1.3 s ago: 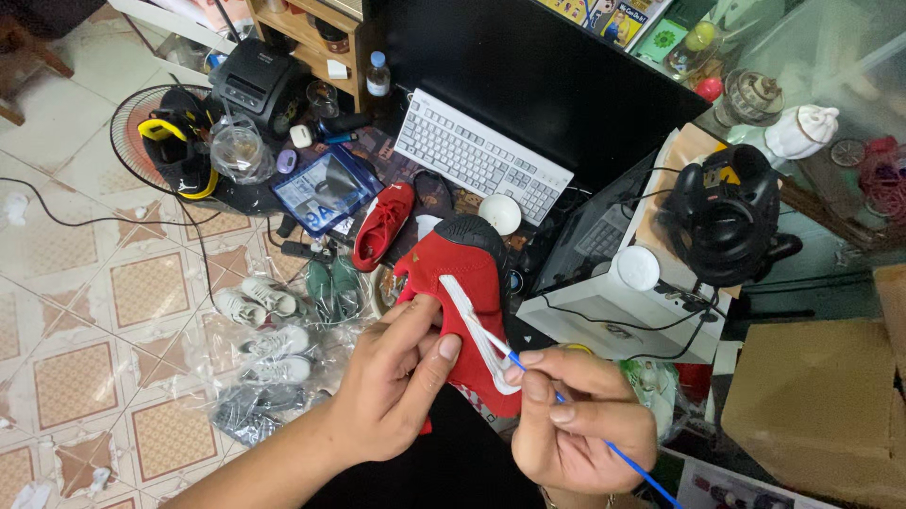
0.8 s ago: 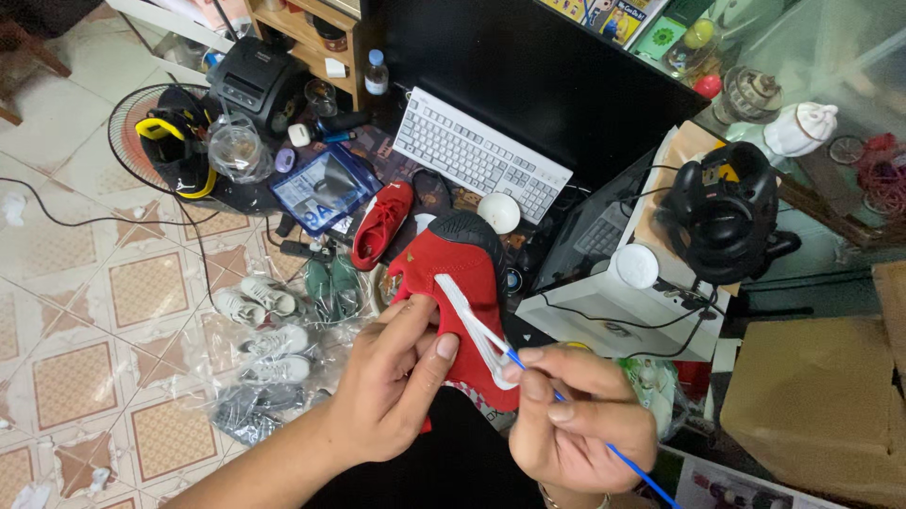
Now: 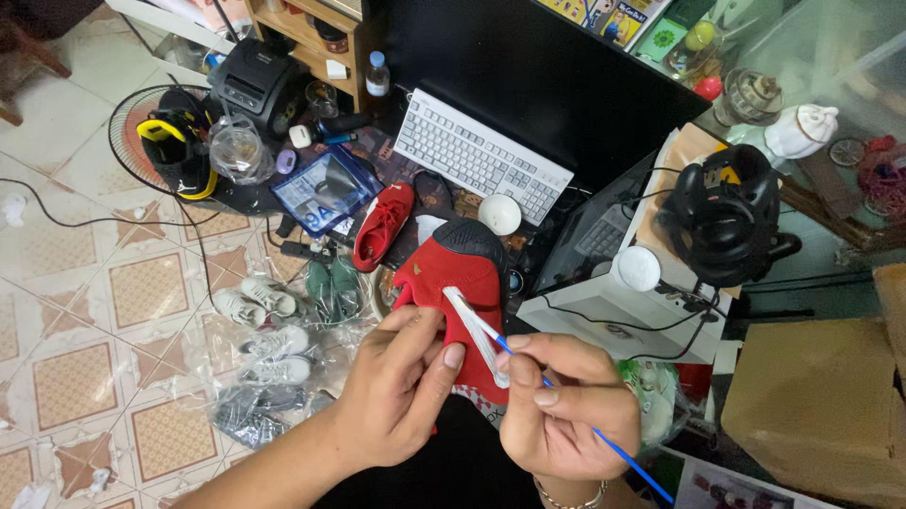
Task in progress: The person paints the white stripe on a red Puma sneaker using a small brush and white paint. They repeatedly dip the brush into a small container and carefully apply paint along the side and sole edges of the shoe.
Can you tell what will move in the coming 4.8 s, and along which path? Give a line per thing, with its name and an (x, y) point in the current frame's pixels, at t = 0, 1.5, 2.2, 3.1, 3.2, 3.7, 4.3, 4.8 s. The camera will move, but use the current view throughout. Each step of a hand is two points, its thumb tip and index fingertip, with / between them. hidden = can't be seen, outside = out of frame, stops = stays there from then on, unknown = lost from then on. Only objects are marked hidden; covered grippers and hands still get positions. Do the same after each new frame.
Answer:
red Puma sneaker with white stripe: (459, 307) (407, 294) (435, 308) (437, 313) (433, 313) stops
small blue paintbrush: (566, 400) (688, 298) (712, 325) (506, 404) (501, 408) (501, 410) (507, 413) (531, 412)
left hand: (457, 351)/(450, 342) (386, 316)/(373, 265) (420, 348)/(415, 321) (462, 381)/(452, 364) (458, 382)/(449, 365) (457, 384)/(449, 355) (458, 386)/(446, 340) (454, 380)/(448, 350)
right hand: (514, 357)/(558, 377) (667, 280)/(676, 291) (678, 291)/(683, 300) (509, 428)/(542, 436) (500, 427)/(534, 436) (496, 424)/(530, 438) (500, 417)/(541, 434) (509, 401)/(547, 412)

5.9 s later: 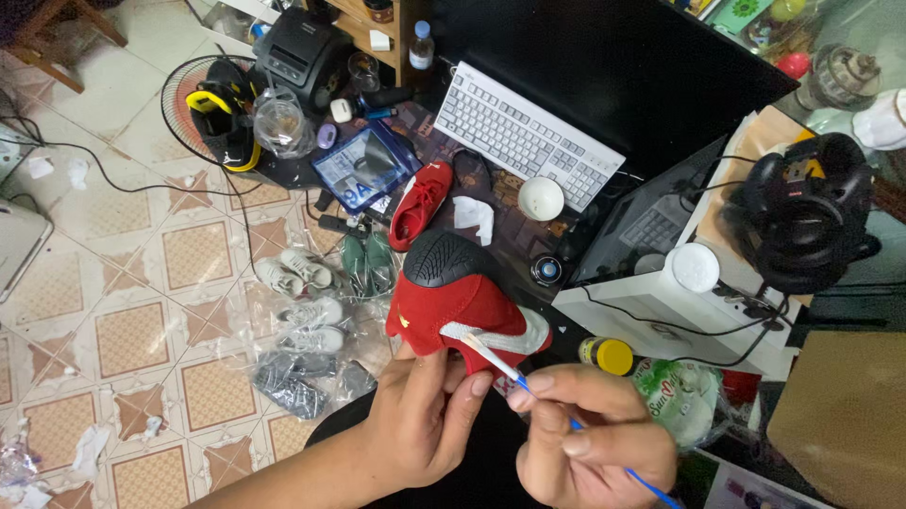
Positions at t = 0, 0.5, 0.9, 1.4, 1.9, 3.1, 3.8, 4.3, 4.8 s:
red Puma sneaker with white stripe: (462, 307) (454, 297) (371, 267) (178, 372) (174, 486) (350, 279) (335, 297) (342, 296) (355, 293)
small blue paintbrush: (569, 420) (582, 405) (645, 348) (591, 240) (524, 205) (472, 372) (460, 377) (467, 366) (466, 369)
left hand: (479, 375)/(473, 360) (465, 364)/(442, 306) (337, 271)/(340, 242) (95, 346)/(125, 329) (95, 484)/(106, 459) (311, 222)/(353, 188) (304, 244)/(345, 202) (308, 245)/(347, 208) (317, 246)/(354, 213)
right hand: (541, 399)/(587, 421) (545, 370)/(581, 388) (623, 323)/(645, 344) (587, 222)/(596, 220) (517, 187)/(522, 179) (430, 345)/(460, 353) (419, 357)/(447, 366) (434, 354)/(460, 358) (433, 356)/(460, 363)

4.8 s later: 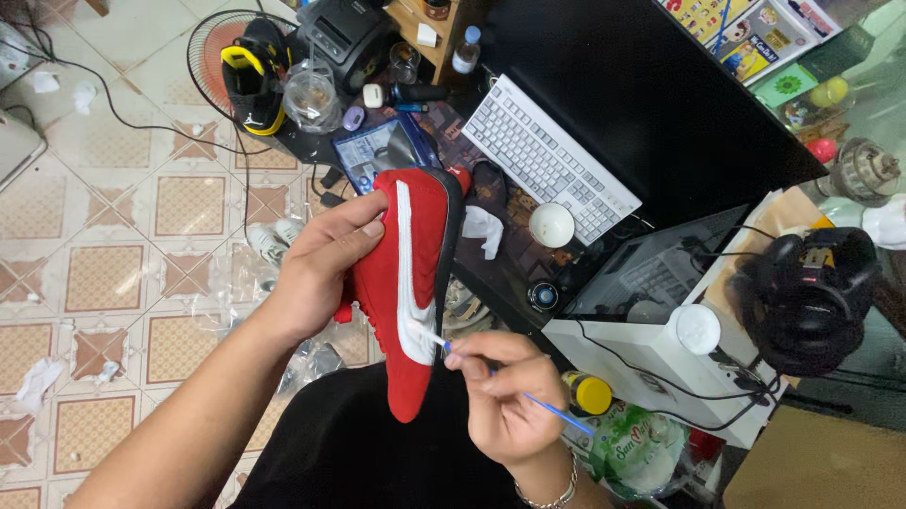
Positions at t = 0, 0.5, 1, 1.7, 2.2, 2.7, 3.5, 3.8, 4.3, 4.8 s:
red Puma sneaker with white stripe: (408, 283) (435, 275) (283, 214) (339, 215) (410, 177) (401, 170) stops
red Puma sneaker with white stripe: (457, 201) (457, 201) (457, 201) (450, 204) (492, 261) (539, 236) (550, 336) (563, 354) (603, 376) (616, 373)
small blue paintbrush: (507, 382) (546, 363) (584, 315) hidden hidden (495, 373) (868, 463) (808, 420) (796, 404) (789, 398)
left hand: (378, 228)/(417, 201) (407, 212)/(440, 191) (267, 195)/(264, 180) (348, 202)/(349, 185) (423, 180)/(431, 156) (479, 259)/(502, 230) (492, 388)/(488, 298) (504, 401)/(505, 341) (551, 407)/(535, 346) (564, 403)/(558, 345)
right hand: (474, 361)/(503, 374) (525, 344)/(550, 354) (579, 297)/(561, 290) (421, 261)/(430, 249) (468, 346)/(480, 332) (469, 338)/(486, 330) (850, 445)/(876, 456) (786, 405)/(820, 413) (776, 392)/(803, 393) (773, 385)/(795, 390)

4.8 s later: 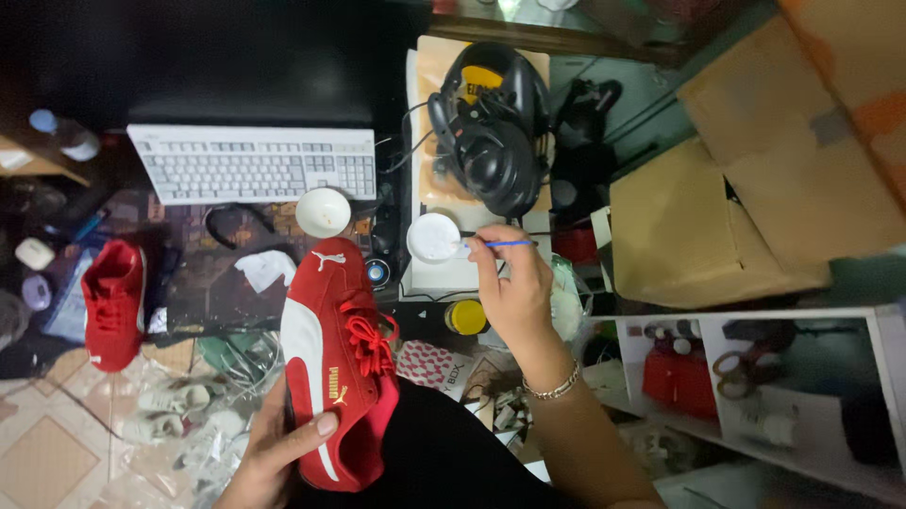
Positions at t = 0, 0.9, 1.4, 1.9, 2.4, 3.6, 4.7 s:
red Puma sneaker with white stripe: (337, 365) (312, 388) (274, 460) outside outside outside outside
small blue paintbrush: (491, 245) (503, 250) (475, 228) (405, 379) outside outside outside
left hand: (330, 420)/(325, 354) (305, 440)/(297, 377) outside/(261, 447) outside outside outside outside
right hand: (477, 244)/(489, 236) (482, 248)/(490, 235) (458, 232)/(466, 219) (382, 381)/(408, 375) outside outside outside

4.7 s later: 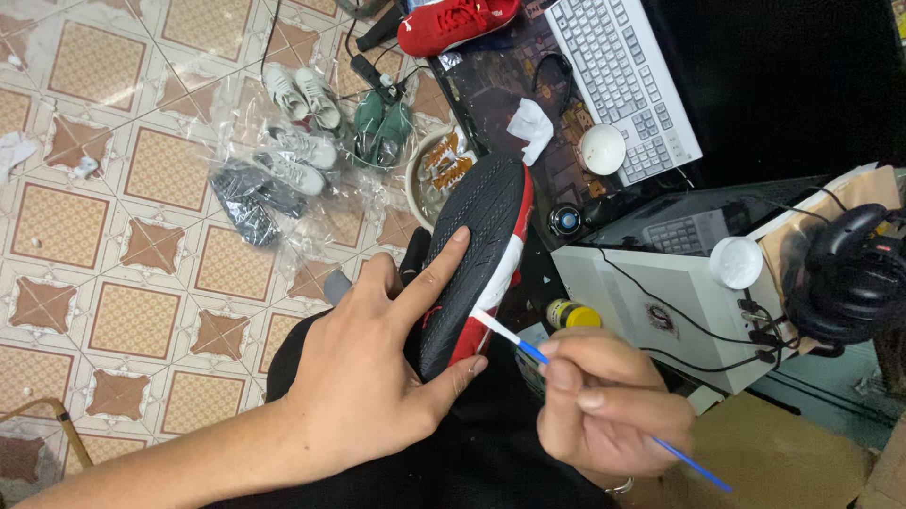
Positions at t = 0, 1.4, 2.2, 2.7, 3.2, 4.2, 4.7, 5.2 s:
red Puma sneaker with white stripe: (474, 276) (478, 279) (477, 281) (475, 282) (476, 283) (476, 283) (475, 284) (472, 295)
small blue paintbrush: (600, 400) (615, 397) (631, 375) (619, 385) (605, 388) (608, 393) (618, 383) (598, 364)
right hand: (560, 355)/(606, 372) (562, 357)/(616, 376) (590, 346)/(645, 353) (566, 354)/(613, 364) (559, 353)/(602, 365) (558, 352)/(605, 369) (568, 349)/(615, 360) (562, 340)/(603, 349)

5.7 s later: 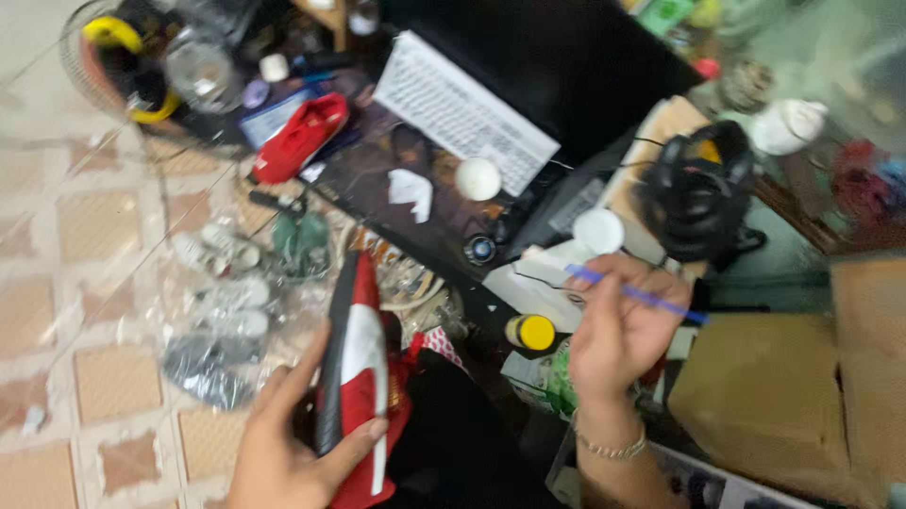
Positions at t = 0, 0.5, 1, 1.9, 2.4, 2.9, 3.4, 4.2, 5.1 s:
red Puma sneaker with white stripe: (357, 379) (411, 313) (531, 232) (550, 234) (539, 266) (441, 352) (373, 382) (372, 372) (372, 361)
small blue paintbrush: (626, 291) (667, 275) (670, 285) (669, 288) (709, 301) (596, 371) (494, 385) (507, 406) (496, 434)
left hand: (376, 433)/(323, 329) (365, 345)/(386, 314) (489, 221)/(535, 233) (517, 220)/(552, 228) (521, 276)/(525, 241) (451, 396)/(429, 285) (389, 456)/(345, 330) stops
right hand: (605, 280)/(634, 283) (652, 261)/(666, 267) (657, 270)/(669, 274) (653, 274)/(664, 282) (717, 296)/(725, 306) (587, 352)/(617, 361) (477, 368)/(510, 371) (481, 383)/(518, 389) (465, 407)/(503, 412)

